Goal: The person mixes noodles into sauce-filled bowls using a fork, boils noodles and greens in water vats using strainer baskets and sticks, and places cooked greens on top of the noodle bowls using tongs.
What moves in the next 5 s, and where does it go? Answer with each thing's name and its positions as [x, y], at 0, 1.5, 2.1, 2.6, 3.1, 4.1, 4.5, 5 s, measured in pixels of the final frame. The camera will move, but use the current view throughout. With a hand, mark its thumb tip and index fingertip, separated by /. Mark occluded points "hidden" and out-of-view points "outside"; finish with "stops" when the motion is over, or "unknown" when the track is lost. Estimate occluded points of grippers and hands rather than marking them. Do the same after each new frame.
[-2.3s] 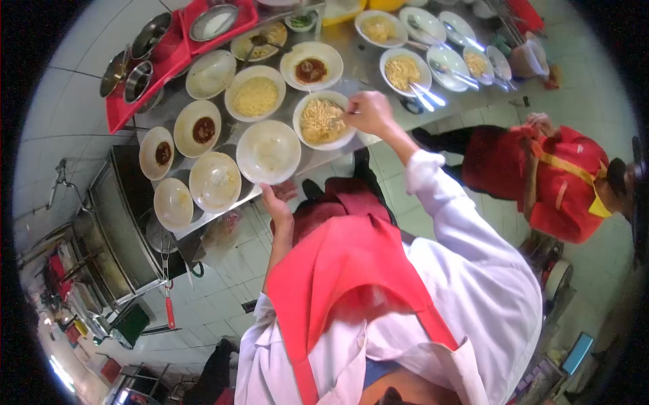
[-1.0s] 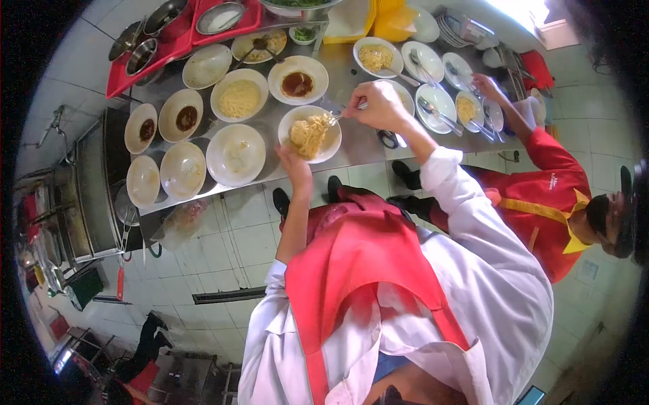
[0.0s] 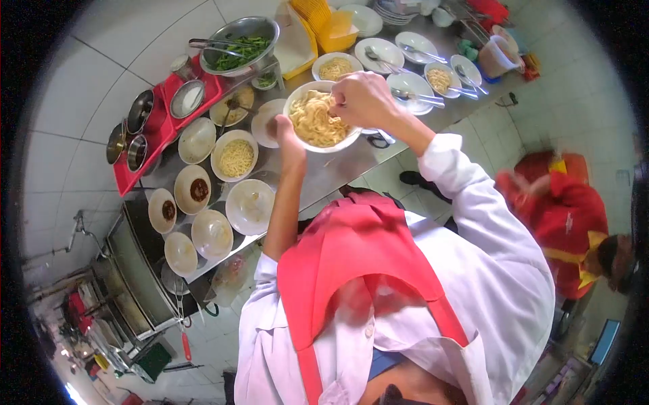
white mixing bowl: [321, 116] [275, 100] [325, 103] [336, 91] [418, 55] [472, 45] [479, 43] [400, 47]
metal fork: [333, 103] [339, 110] [346, 102] [403, 78] [444, 47] [491, 62] [480, 69] [487, 79]
portion of yellow noodles: [318, 118] [277, 101] [323, 103] [342, 96] [408, 61] [464, 63] [465, 71] [465, 71]
left hand: [273, 115]/[291, 107] [232, 103]/[261, 91] [277, 93]/[301, 89] [299, 73]/[319, 74] [393, 30]/[401, 38] [479, 43]/[476, 34] [484, 40]/[480, 28] [386, 38]/[377, 36]
right hand: [342, 97]/[352, 90] [358, 134]/[357, 126] [369, 110]/[371, 109] [410, 79]/[418, 80] [447, 48]/[451, 50] [491, 60]/[493, 63] [487, 72]/[489, 75] [488, 79]/[490, 85]

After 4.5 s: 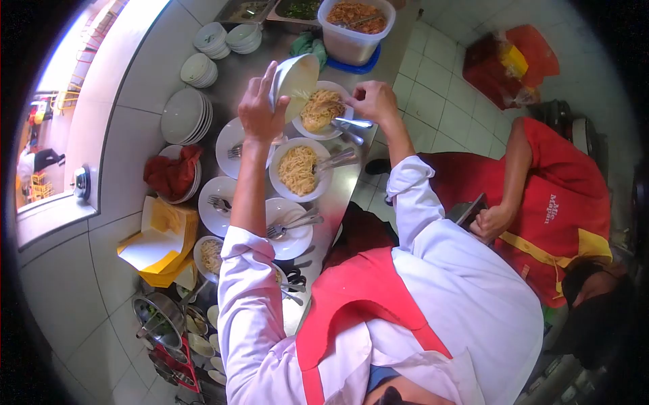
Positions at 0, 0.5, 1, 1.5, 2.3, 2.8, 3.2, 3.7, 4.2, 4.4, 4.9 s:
white mixing bowl: [294, 86] [226, 255] [277, 339] [274, 323] stops
white mixing bowl: [226, 342] [226, 342] [226, 342] [226, 342] [228, 343] [226, 351] [224, 355] [227, 352] [227, 337] [224, 326] [228, 322]
metal fork: [335, 99] [355, 111] [224, 347] [222, 347] [219, 341] [220, 358] [217, 371] [222, 368] [226, 358] [225, 350] [221, 361]
portion of yellow noodles: [227, 343] [227, 343] [227, 343] [227, 349] [228, 341] [227, 352] [225, 360] [228, 360] [229, 347] [226, 336] [229, 338]
left hand: [292, 91]/[273, 60] [208, 302]/[200, 278] [267, 364]/[264, 353] [267, 349]/[270, 342] [224, 358]/[227, 347] [224, 367]/[225, 356] [217, 373]/[213, 358] [212, 370]/[210, 352] [207, 357]/[205, 340] [205, 349]/[204, 330] [204, 342]/[206, 322]
right hand: [348, 95]/[355, 94] [355, 113]/[365, 112] [221, 344]/[220, 339] [218, 345]/[217, 341] [217, 340]/[215, 335] [217, 358]/[215, 354] [214, 370]/[212, 366] [220, 366]/[219, 363] [227, 355]/[226, 353] [227, 349]/[229, 344] [228, 362]/[228, 359]

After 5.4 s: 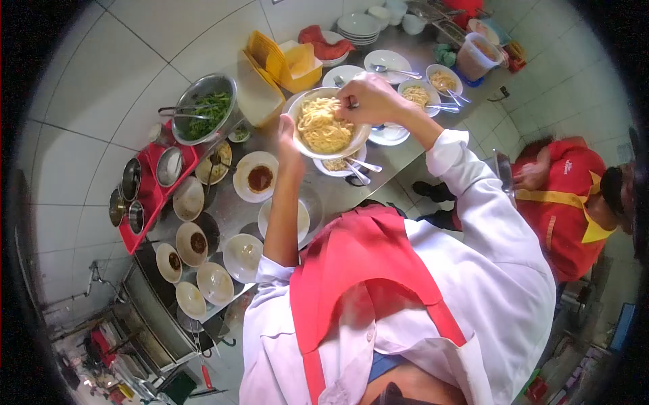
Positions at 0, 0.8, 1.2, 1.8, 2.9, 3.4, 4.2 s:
white mixing bowl: [328, 124] [332, 115] [337, 111] [340, 95] [335, 79] [349, 78] [374, 52]
metal fork: [342, 107] [351, 81] [357, 86] [368, 11] [364, 75] [375, 56] [403, 36]
portion of yellow noodles: [324, 126] [332, 112] [336, 113] [333, 57] [335, 91] [345, 81] [379, 59]
left hand: [277, 116]/[293, 111] [290, 104]/[307, 100] [294, 95]/[308, 92] [295, 83]/[313, 79] [297, 67]/[312, 67] [311, 61]/[320, 63] [369, 31]/[355, 39]
right hand: [345, 104]/[356, 97] [366, 74]/[380, 70] [360, 81]/[373, 79] [377, 14]/[395, 17] [375, 68]/[392, 66] [380, 54]/[393, 54] [409, 32]/[413, 31]

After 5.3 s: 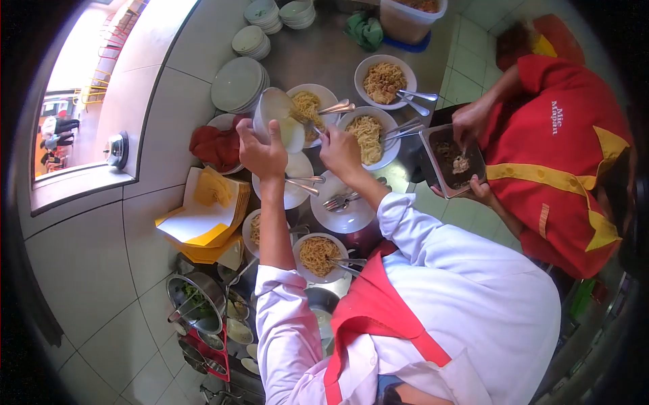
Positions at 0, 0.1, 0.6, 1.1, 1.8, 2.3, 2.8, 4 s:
white mixing bowl: [278, 120] [282, 125] [266, 162] [270, 331] stops
metal fork: [310, 127] [307, 133] [316, 125] [320, 131] [247, 355] hidden hidden hidden
left hand: [277, 116]/[255, 118] [277, 119]/[256, 123] [245, 159]/[236, 170] [255, 349]/[255, 343] [266, 339]/[266, 335] [288, 374]/[284, 370] [367, 398]/[367, 394] outside
right hand: [317, 135]/[322, 134] [320, 137]/[323, 137] [320, 134]/[322, 131] [321, 145]/[330, 140] [247, 355]/[248, 354] [239, 363]/[237, 359] [340, 394]/[335, 392] outside

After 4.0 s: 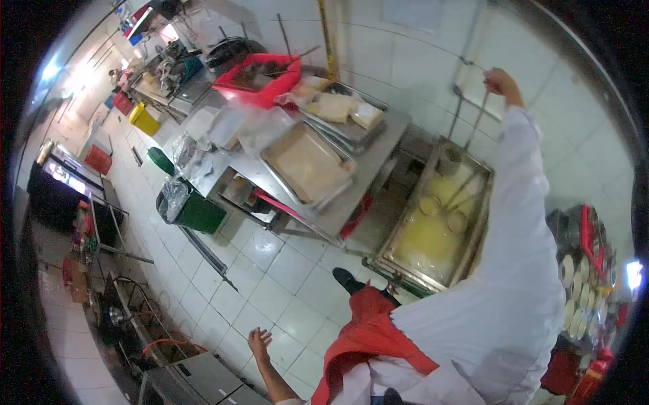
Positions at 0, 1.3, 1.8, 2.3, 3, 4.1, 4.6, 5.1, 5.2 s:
long white-handled stick: [479, 116] hidden [527, 338] [526, 325] [469, 279] [453, 273] [471, 275] [489, 274] [498, 270]
strainer basket of noodles: [430, 206] [430, 206] [430, 206] [434, 214] [422, 243] [415, 254] [405, 249] [415, 251] [414, 250]
strainer basket of noodles: [457, 220] [457, 220] [457, 220] [459, 231] [448, 251] hidden [434, 260] stops
left hand: [257, 326]/[260, 326] [275, 347]/[277, 348] [446, 214]/[444, 208] [486, 200]/[478, 208] [468, 253]/[461, 260] [470, 319]/[452, 310] [449, 297]/[434, 299] [494, 254]/[492, 254] [486, 193]/[492, 192]
right hand: [483, 64]/[483, 67] [459, 100]/[459, 106] [532, 344]/[534, 345] [529, 325]/[529, 324] [473, 275]/[472, 274] [455, 266]/[454, 267] [470, 271]/[468, 273] [488, 268]/[484, 273] [502, 268]/[497, 273]

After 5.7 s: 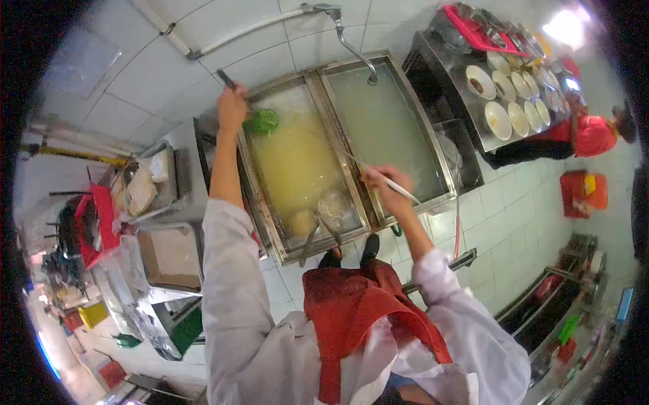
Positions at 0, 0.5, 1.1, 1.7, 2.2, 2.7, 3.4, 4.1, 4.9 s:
long white-handled stick: [370, 170] [298, 143] [301, 129] [282, 140] [283, 135] [278, 141] [280, 136] [291, 154] [305, 150]
strainer basket of greens: [262, 122] [266, 130] [276, 131] [279, 146] stops
left hand: [238, 84]/[238, 84] [220, 101]/[221, 102] [237, 132]/[234, 132] [233, 153]/[231, 154] [230, 152]/[227, 155] [228, 152]/[226, 155] [229, 155]/[227, 158] [229, 157]/[227, 160] [245, 168]/[244, 169]
right hand: [371, 169]/[370, 168] [298, 139]/[298, 142] [297, 126]/[299, 129] [282, 136]/[283, 140] [283, 133]/[283, 135] [279, 139]/[279, 140] [281, 133]/[282, 136] [291, 150]/[291, 153] [303, 147]/[304, 149]

